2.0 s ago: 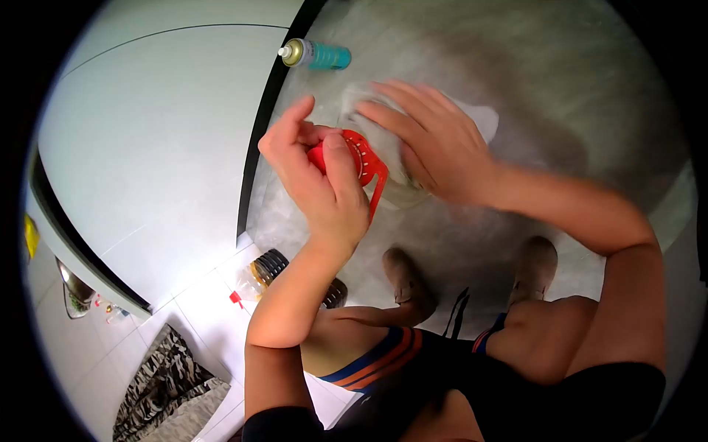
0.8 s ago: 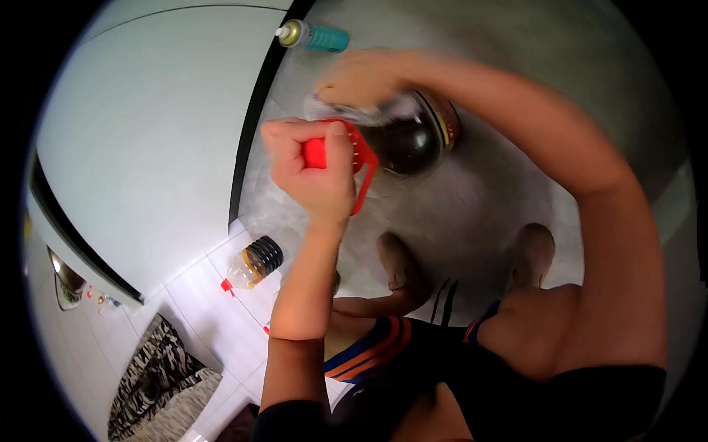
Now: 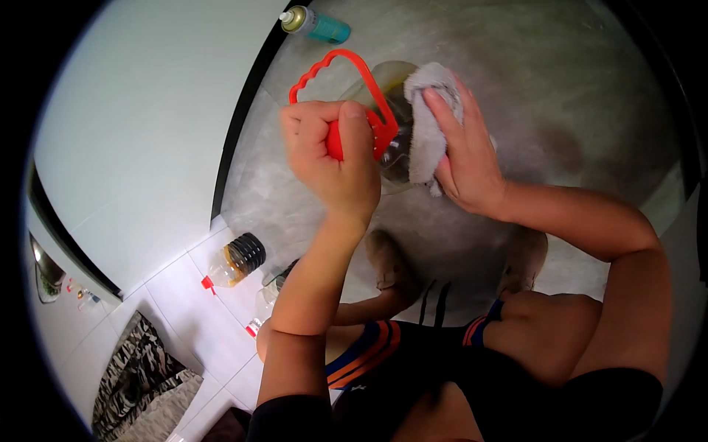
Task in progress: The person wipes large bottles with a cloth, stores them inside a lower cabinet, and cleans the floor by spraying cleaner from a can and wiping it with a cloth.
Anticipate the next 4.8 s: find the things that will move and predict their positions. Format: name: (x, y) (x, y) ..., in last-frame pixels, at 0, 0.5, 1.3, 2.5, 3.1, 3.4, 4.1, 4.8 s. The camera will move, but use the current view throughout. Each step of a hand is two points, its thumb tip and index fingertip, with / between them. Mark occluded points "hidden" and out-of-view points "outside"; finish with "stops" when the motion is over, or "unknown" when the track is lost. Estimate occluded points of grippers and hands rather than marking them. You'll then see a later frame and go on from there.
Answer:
large clear bottle of yellow-green oil with red cap and handle: (389, 119) (409, 130) (411, 132) (418, 142) (424, 147) (415, 150) (413, 145) (399, 182)
light gray cloth: (429, 119) (412, 89) (434, 91) (427, 100) (391, 116) (416, 104) (384, 93) (465, 71)
left hand: (355, 106)/(359, 115) (354, 98)/(355, 105) (356, 105)/(356, 112) (366, 141)/(358, 103) (370, 133)/(357, 144) (367, 128)/(351, 137) (400, 173)/(376, 159) (285, 33)/(312, 3)
right hand: (441, 147)/(430, 91) (368, 63)/(340, 57) (453, 100)/(384, 56) (410, 75)/(393, 71) (364, 109)/(350, 94) (408, 96)/(385, 69) (359, 92)/(357, 98) (441, 44)/(415, 31)

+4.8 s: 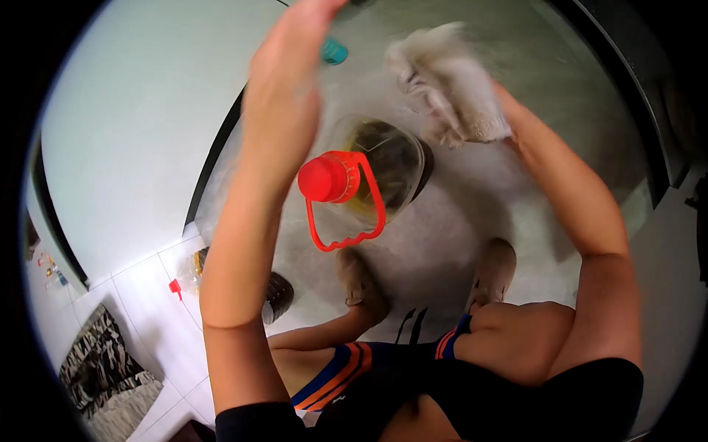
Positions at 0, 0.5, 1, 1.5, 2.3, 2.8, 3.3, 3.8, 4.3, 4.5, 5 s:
large clear bottle of yellow-green oil with red cap and handle: (374, 168) (374, 168) (374, 168) (366, 170) (361, 157) (376, 174) (387, 149) (390, 154) (406, 151) (403, 140) (307, 43)
light gray cloth: (448, 86) (382, 60) (419, 91) (416, 165) (402, 139) (372, 123) (394, 118) (442, 149) (450, 151) (447, 146) (381, 165)
left hand: (331, 19)/(343, 9) outside (381, 130)/(377, 91) (342, 208)/(340, 157) (344, 210)/(331, 158) (347, 161)/(333, 161) (340, 155)/(329, 164) (359, 215)/(327, 193) (289, 171)/(269, 200) (129, 240)/(138, 256) unknown
right hand: (431, 62)/(411, 50) (379, 3)/outside (391, 1)/outside (415, 201)/(411, 192) (371, 201)/(364, 191) (358, 136)/(350, 123) (371, 113)/(358, 120) (435, 141)/(428, 131) (440, 126)/(428, 124) (427, 111)/(408, 121) (370, 61)/(350, 69)

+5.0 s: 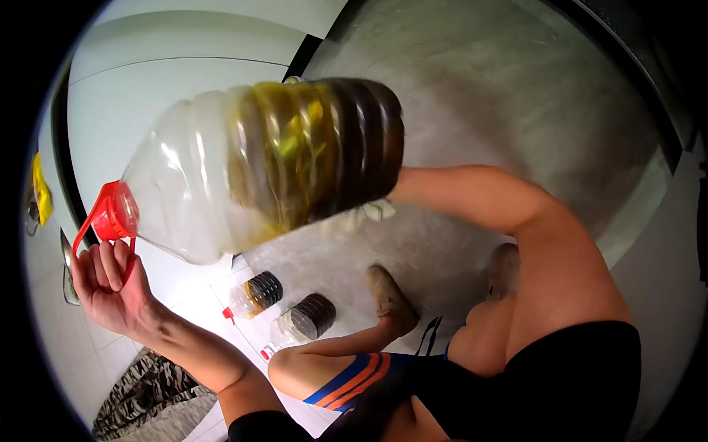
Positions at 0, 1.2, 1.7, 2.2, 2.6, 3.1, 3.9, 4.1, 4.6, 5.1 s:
large clear bottle of yellow-green oil with red cap and handle: (271, 164) (269, 197) (254, 120) hidden hidden hidden hidden hidden hidden hidden
light gray cloth: (365, 214) hidden (387, 166) (527, 10) outside hidden (318, 87) (289, 167) (317, 264) (364, 193)
left hand: (76, 253)/(93, 286) (43, 287)/(48, 268) (52, 264)/(51, 234) unknown
right hand: (340, 129)/(325, 141) (335, 125)/(310, 145) (371, 108)/(344, 121) outside outside unknown

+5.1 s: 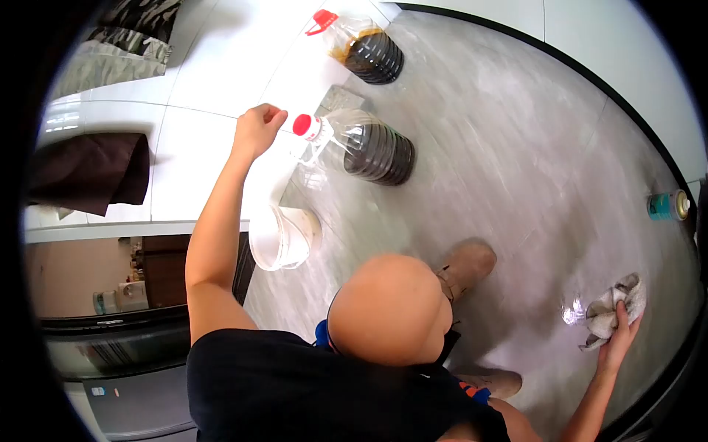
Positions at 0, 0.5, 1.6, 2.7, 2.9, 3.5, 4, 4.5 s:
large clear bottle of dark brown liquid with red cap and handle: (365, 51) (365, 51) (604, 272) (629, 312) (629, 317) stops
light gray cloth: (611, 309) (607, 317) (625, 348) (667, 360) (670, 349) (638, 348) (636, 352) (645, 348)
left hand: (286, 111)/(279, 112) (321, 53)/(317, 30) (687, 253)/(678, 230) (660, 326)/(676, 310) (664, 325)/(683, 314) (676, 351)/(670, 343) stops
right hand: (623, 303)/(634, 290) (615, 313)/(625, 302) (629, 350)/(645, 335) (657, 366)/(671, 362) (664, 360)/(678, 350) (615, 346)/(638, 350) (615, 354)/(636, 358) (643, 345)/(654, 339)

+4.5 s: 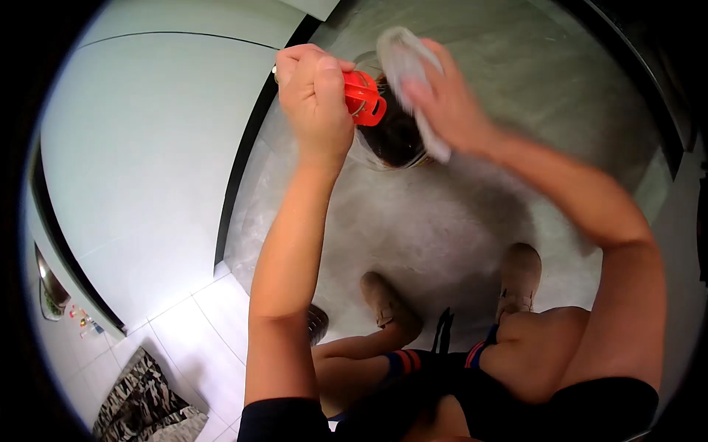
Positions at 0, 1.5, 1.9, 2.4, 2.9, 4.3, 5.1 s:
large clear bottle of dark brown liquid with red cap and handle: (387, 119) (386, 104) (389, 103) (392, 99) (396, 97) (383, 100) (374, 129)
light gray cloth: (412, 83) (428, 137) (438, 121) (421, 144) (422, 54) (430, 97) (403, 118)
left hand: (324, 59)/(349, 68) (309, 51)/(334, 56) (304, 49)/(327, 51) (303, 49)/(322, 52) (299, 46)/(320, 48) (282, 55)/(297, 35) (314, 98)/(333, 98)
right hand: (404, 95)/(392, 70) (427, 134)/(436, 122) (438, 114)/(445, 94) (416, 140)/(446, 117) (406, 41)/(399, 34) (423, 93)/(420, 82) (406, 141)/(396, 107)

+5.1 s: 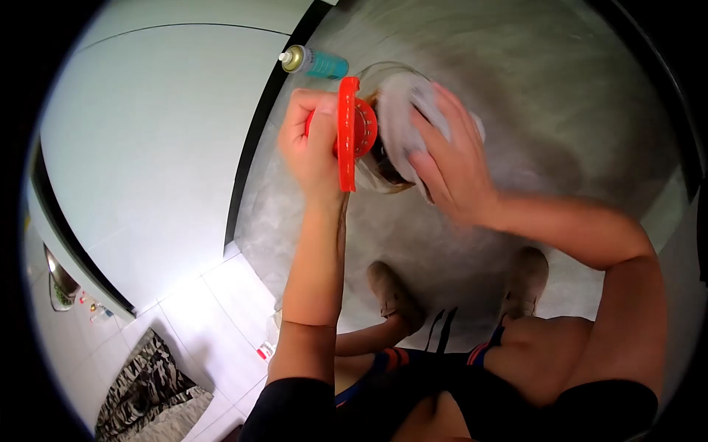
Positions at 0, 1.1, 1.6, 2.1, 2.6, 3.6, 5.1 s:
large clear bottle of dark brown liquid with red cap and handle: (385, 130) (391, 143) (409, 131) (400, 167) (386, 148) (400, 156) (410, 180)
light gray cloth: (415, 127) (418, 119) (442, 83) (403, 94) (416, 140) (443, 131) (489, 163)
left hand: (320, 104)/(340, 103) (332, 100)/(346, 108) (283, 105)/(293, 87) (381, 161)/(288, 162) (389, 180)/(319, 157) (387, 166)/(304, 154) (300, 171)/(287, 158)
right hand: (417, 152)/(409, 114) (413, 128)/(405, 85) (443, 70)/(434, 72) (390, 121)/(376, 107) (425, 175)/(402, 143) (460, 149)/(444, 123) (476, 177)/(477, 144)

